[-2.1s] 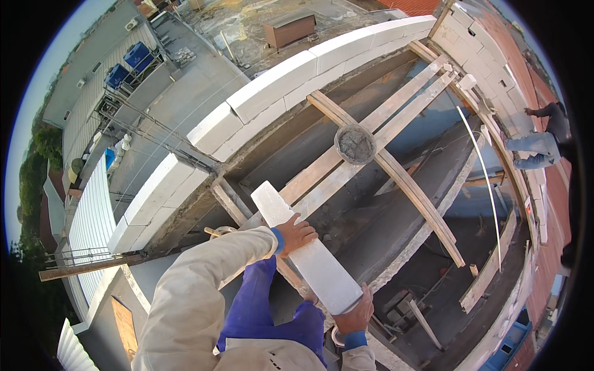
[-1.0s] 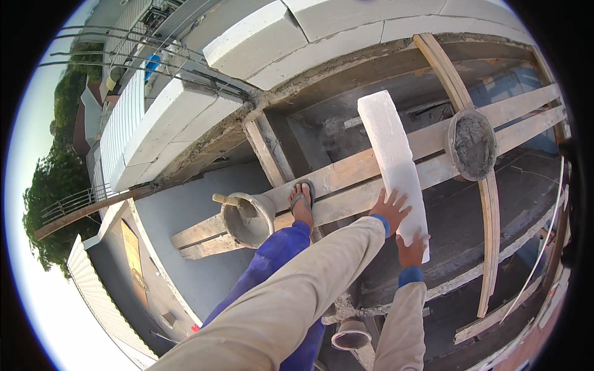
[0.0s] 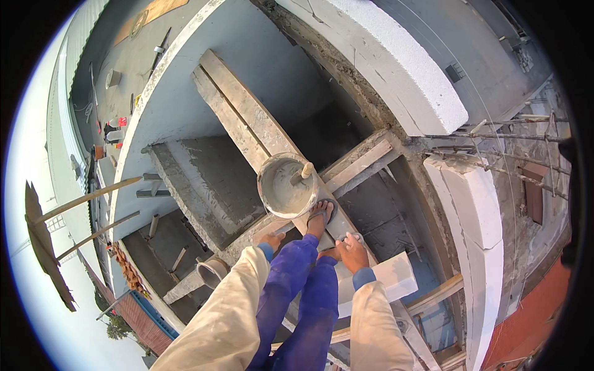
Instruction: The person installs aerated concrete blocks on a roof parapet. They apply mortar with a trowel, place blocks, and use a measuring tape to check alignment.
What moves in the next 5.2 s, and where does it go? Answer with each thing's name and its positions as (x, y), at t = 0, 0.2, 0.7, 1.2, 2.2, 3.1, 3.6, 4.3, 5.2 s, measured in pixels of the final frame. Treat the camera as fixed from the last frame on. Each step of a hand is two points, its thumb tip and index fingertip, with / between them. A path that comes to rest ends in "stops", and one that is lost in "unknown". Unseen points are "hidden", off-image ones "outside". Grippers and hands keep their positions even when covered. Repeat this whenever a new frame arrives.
mortar bucket with wire handle: (288, 185) (288, 185) (283, 184) (258, 209) (274, 81) (224, 53) (222, 49) (222, 111) (214, 116)
wooden-handled trowel: (301, 175) (301, 175) (305, 189) (297, 227) (337, 105) (293, 108) (296, 87) outside outside
left hand: (283, 233)/(278, 232) (291, 216)/(295, 220) (306, 218)/(308, 212) (280, 244)/(277, 230) (287, 170)/(272, 151) (258, 135)/(249, 120) (254, 136)/(244, 120) (263, 208)/(256, 189) (259, 209)/(254, 199)
right hand: (338, 242)/(347, 234) (322, 194)/(332, 173) (310, 205)/(317, 200) (324, 256)/(330, 243) (371, 146)/(372, 125) (335, 143)/(337, 134) (338, 113)/(338, 115) outside outside

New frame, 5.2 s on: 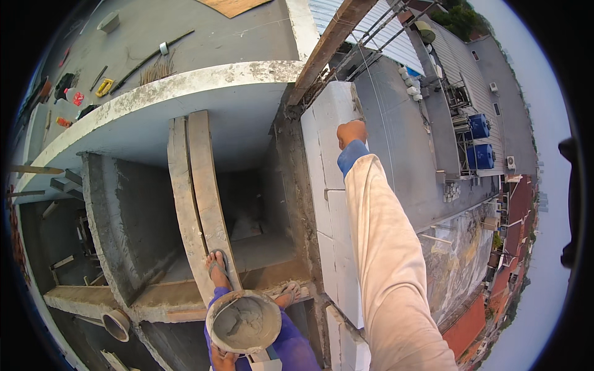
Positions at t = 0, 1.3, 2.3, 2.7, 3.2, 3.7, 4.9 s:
mortar bucket with wire handle: (244, 323) (272, 262) (224, 313) (233, 299) (269, 277) (284, 274) (246, 298)
wooden-handled trowel: (357, 111) (279, 292) (368, 132) (366, 201) (291, 295) (287, 302) (370, 275)
left hand: (232, 353)/(219, 335) (244, 290)/(233, 263) (208, 345)/(196, 323) (216, 334)/(204, 312) (240, 304)/(234, 276) (254, 297)/(246, 271) (223, 327)/(215, 302)
right hand: (344, 128)/(343, 128) (304, 323)/(291, 310) (364, 147)/(366, 147) (359, 213)/(360, 213) (308, 328)/(308, 311) (304, 332)/(290, 319) (361, 284)/(364, 280)

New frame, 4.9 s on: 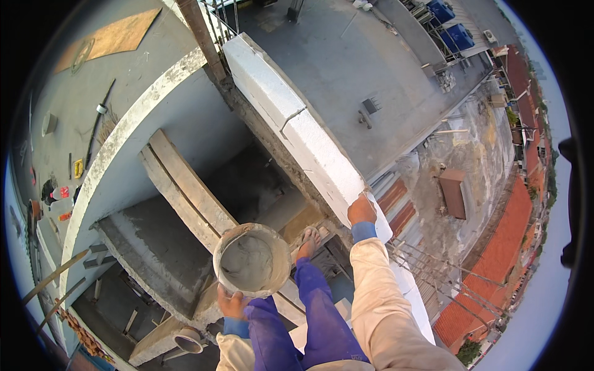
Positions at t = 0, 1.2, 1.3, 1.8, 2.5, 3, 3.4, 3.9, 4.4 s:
mortar bucket with wire handle: (251, 261) (263, 237) (262, 241) (265, 263) (275, 226) (256, 227) (256, 242) (267, 236) (260, 226)
wooden-handled trowel: (364, 191) (346, 194) (351, 187) (366, 200) (289, 250) (279, 231) (342, 184) (285, 156) (277, 156)
left hand: (240, 294)/(228, 275) (245, 274)/(235, 252) (245, 276)/(234, 254) (245, 291)/(235, 271) (250, 259)/(241, 231) (243, 263)/(228, 244) (247, 272)/(235, 257) (259, 262)/(249, 249) (254, 253)/(241, 241)
right hand: (358, 204)/(361, 198) (345, 238)/(343, 224) (346, 226)/(350, 212) (360, 216)/(367, 205) (313, 274)/(307, 255) (313, 253)/(294, 253) (319, 208)/(323, 197) (286, 182)/(294, 172) (283, 189)/(289, 176)

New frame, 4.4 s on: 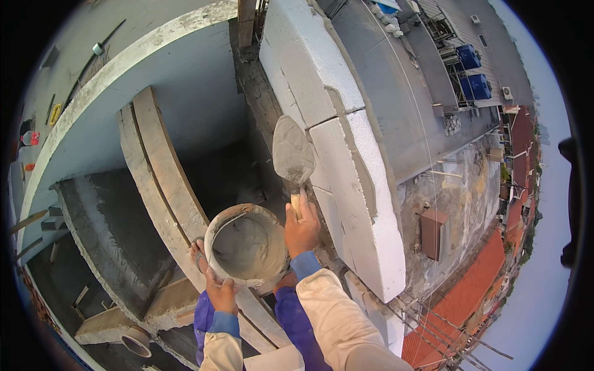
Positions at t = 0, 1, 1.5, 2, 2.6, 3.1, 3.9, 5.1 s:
mortar bucket with wire handle: (246, 247) (234, 242) (241, 241) (246, 238) (236, 237) (235, 240) (228, 240) (227, 244)
wooden-handled trowel: (294, 161) (276, 236) (310, 84) (271, 45) (267, 120) (257, 269) (302, 73) (244, 272)
left hand: (231, 281)/(217, 260) (222, 278)/(206, 259) (226, 275)/(211, 255) (231, 270)/(215, 252) (222, 273)/(205, 253) (221, 271)/(204, 255) (219, 274)/(201, 257) (215, 273)/(198, 255)
right hand: (291, 208)/(303, 192) (306, 270)/(283, 263) (285, 117)/(303, 106) (268, 88)/(280, 69) (273, 159)/(280, 145) (277, 280)/(275, 272) (283, 113)/(297, 94) (265, 279)/(263, 275)

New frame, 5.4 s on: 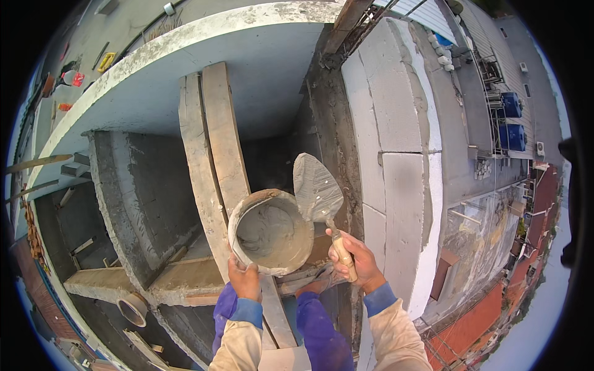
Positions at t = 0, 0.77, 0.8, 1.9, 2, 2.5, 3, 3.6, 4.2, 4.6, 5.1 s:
mortar bucket with wire handle: (271, 232) (274, 233) (274, 233) (306, 289) (295, 284) (236, 232) (229, 229) (231, 233) (254, 246) (295, 307) (312, 326)
wooden-handled trowel: (322, 201) (349, 118) (344, 138) (323, 317) (335, 307) (395, 183) (402, 151) (371, 102) (300, 320) (284, 336) (303, 360)
left hand: (255, 267)/(239, 249) (255, 265)/(241, 245) (254, 264)/(239, 245) (277, 311)/(271, 292) (267, 311)/(260, 291) (215, 267)/(206, 248) (211, 262)/(205, 249) (215, 267)/(208, 252) (227, 265)/(216, 245) (267, 314)/(267, 291) (284, 335)/(291, 314)
right hand: (345, 235)/(329, 226) (344, 158)/(354, 145) (341, 180)/(350, 169) (348, 330)/(338, 326) (361, 324)/(345, 322) (374, 210)/(384, 203) (380, 181)/(393, 172) (361, 144)/(370, 130) (302, 348)/(308, 340) (279, 356)/(282, 355) outside

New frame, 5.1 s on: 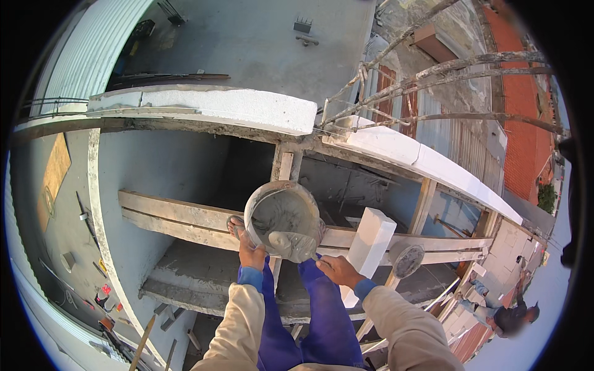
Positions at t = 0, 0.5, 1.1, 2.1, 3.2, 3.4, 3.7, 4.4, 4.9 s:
mortar bucket with wire handle: (281, 218) (296, 223) (286, 251) (280, 251) (282, 250) (286, 248) (292, 247) (219, 236) (204, 243)
wooden-handled trowel: (299, 249) (382, 251) (400, 208) (406, 208) (411, 226) (407, 223) (384, 256) (253, 223) (253, 223)
left hand: (262, 246)/(252, 229) (271, 247)/(264, 225) (261, 259)/(263, 242) (257, 258)/(255, 241) (261, 255)/(260, 238) (266, 252)/(263, 236) (270, 253)/(266, 236) (221, 267)/(210, 255) (210, 269)/(218, 270)
right hand: (318, 263)/(322, 266) (362, 269)/(360, 277) (401, 213)/(403, 215) (403, 220)/(407, 218) (406, 249)/(408, 244) (398, 249)/(400, 242) (370, 288)/(372, 281) (340, 259)/(343, 252) (364, 264)/(388, 258)

